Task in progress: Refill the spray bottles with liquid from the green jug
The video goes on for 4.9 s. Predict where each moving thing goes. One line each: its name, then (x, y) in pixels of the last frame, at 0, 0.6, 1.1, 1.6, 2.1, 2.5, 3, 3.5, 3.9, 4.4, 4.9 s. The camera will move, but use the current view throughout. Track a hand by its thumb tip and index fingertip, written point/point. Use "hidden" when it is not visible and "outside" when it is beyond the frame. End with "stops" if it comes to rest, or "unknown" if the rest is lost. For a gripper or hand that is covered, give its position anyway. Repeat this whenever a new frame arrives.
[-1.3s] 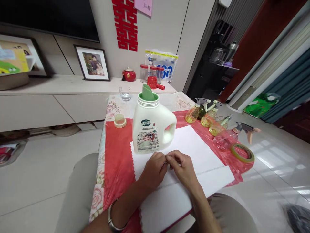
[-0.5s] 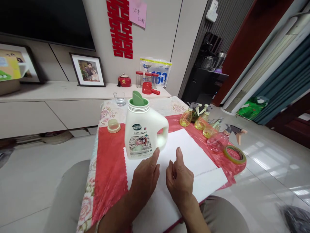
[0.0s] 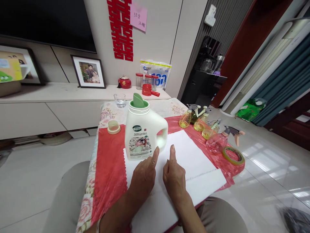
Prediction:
pink translucent spray bottle: (216, 142) (216, 142) (216, 142) (216, 142) (216, 142) (216, 142) (216, 142) (216, 142) (216, 143) (175, 164) (175, 165)
gray spray head with peach trigger: (233, 132) (233, 132) (233, 132) (233, 132) (233, 132) (233, 132) (233, 132) (233, 132) (234, 131) (184, 146) (185, 150)
left hand: (150, 164)/(157, 149) (149, 165)/(155, 149) (149, 166)/(156, 148) (150, 166)/(156, 148) (156, 168)/(163, 151) (155, 167)/(162, 165) (171, 163)/(178, 160) (171, 164)/(179, 161) (170, 165)/(177, 158) (178, 174)/(170, 148) (178, 172)/(172, 150)
right hand: (171, 163)/(174, 147) (171, 163)/(174, 147) (171, 163)/(173, 147) (168, 163)/(170, 148) (168, 170)/(171, 153) (195, 169)/(195, 163) unknown

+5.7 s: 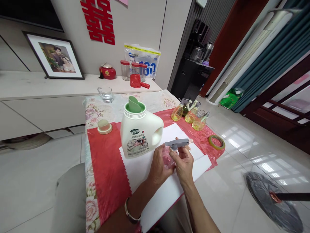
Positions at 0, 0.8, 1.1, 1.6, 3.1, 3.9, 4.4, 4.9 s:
pink translucent spray bottle: (169, 157) (167, 157) (168, 157) (169, 156) (174, 144) (159, 101) (154, 98) (154, 96)
gray spray head with peach trigger: (178, 144) (173, 140) (174, 140) (212, 109) (170, 135) stops
left hand: (173, 162)/(167, 146) (173, 159)/(163, 144) (172, 162)/(164, 144) (172, 166)/(164, 144) (174, 167)/(161, 144) (166, 167)/(170, 152) stops
right hand: (170, 151)/(172, 145) (170, 152)/(173, 143) (172, 150)/(177, 140) (205, 121)/(206, 119) (171, 151)/(177, 132) (160, 109)/(157, 83) (158, 106)/(150, 81) (163, 100)/(150, 78)

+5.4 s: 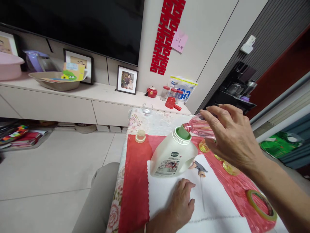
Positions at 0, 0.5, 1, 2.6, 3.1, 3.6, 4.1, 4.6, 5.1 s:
pink translucent spray bottle: (201, 126) (200, 124) (203, 120) (198, 190) (195, 189) (196, 190) (195, 190) (195, 190) (197, 192)
gray spray head with peach trigger: (200, 168) (200, 168) (200, 168) (200, 168) (199, 167) (268, 162) (262, 169) (214, 179) (219, 181)
left hand: (188, 205)/(196, 188) (189, 205)/(196, 188) (189, 204)/(196, 188) (209, 215)/(192, 174) (199, 211)/(190, 174) (202, 213)/(190, 175) stops
right hand: (211, 132)/(202, 113) (210, 128)/(200, 112) (208, 125)/(194, 116) (206, 200)/(198, 174) (199, 168)/(202, 169) (252, 164)/(249, 163) (245, 172)/(246, 170) (211, 184)/(208, 178) (212, 185)/(210, 180)

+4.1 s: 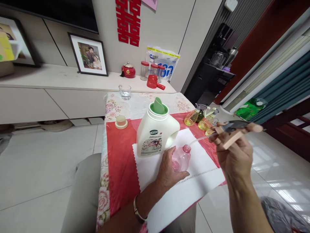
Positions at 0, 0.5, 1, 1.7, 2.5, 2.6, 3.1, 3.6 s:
pink translucent spray bottle: (180, 159) (180, 160) (182, 161) (180, 161) (179, 164) stops
gray spray head with peach trigger: (235, 129) (195, 147) (199, 147) (193, 150) (184, 152) (184, 151) (185, 150) (187, 151)
left hand: (186, 175)/(175, 148) (186, 175)/(176, 148) (186, 176)/(177, 148) (185, 175)/(176, 149) (181, 166)/(180, 152) (181, 166)/(180, 151) stops
right hand: (221, 135)/(222, 133) (192, 152)/(190, 147) (194, 153)/(192, 148) (189, 156)/(188, 152) (184, 159)/(179, 153) (183, 159)/(181, 153) (181, 160)/(181, 152) (180, 160)/(181, 152)

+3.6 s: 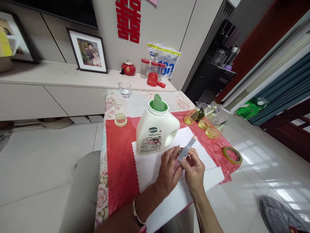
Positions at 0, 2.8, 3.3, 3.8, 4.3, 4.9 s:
gray spray head with peach trigger: (186, 150) (157, 98) stops
yellow translucent spray bottle: (212, 132) (212, 131) (183, 167) (179, 172) (188, 161) (205, 136)
gray spray head with pale green trigger: (223, 124) (225, 125) (193, 153) (179, 157) (173, 155) (174, 154)
left hand: (181, 164)/(179, 147) (173, 170)/(182, 159) (179, 164)/(182, 151) (184, 170)/(178, 158) (181, 164)/(179, 153) (182, 161)/(180, 157)
right hand: (180, 158)/(181, 150) (215, 127)/(217, 127) (180, 179)/(179, 159) (180, 185)/(176, 163) (189, 167)/(188, 149) (201, 139)/(210, 121)

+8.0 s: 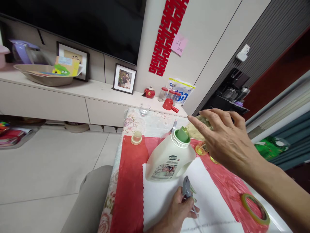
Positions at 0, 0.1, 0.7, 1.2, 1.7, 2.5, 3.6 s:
yellow translucent spray bottle: (198, 128) (200, 133) (244, 216) (237, 231) (213, 219) (213, 223) (213, 213)
left hand: (196, 196)/(191, 195) (197, 196)/(191, 195) (195, 194)/(191, 188) (196, 195)/(191, 187) (199, 202)/(195, 192) (197, 198)/(193, 189) (194, 195)/(190, 189)
right hand: (208, 132)/(192, 119) (208, 138)/(198, 120) (241, 229)/(232, 193) outside/(228, 208) outside/(207, 195) (223, 217)/(214, 197) (230, 225)/(231, 197)

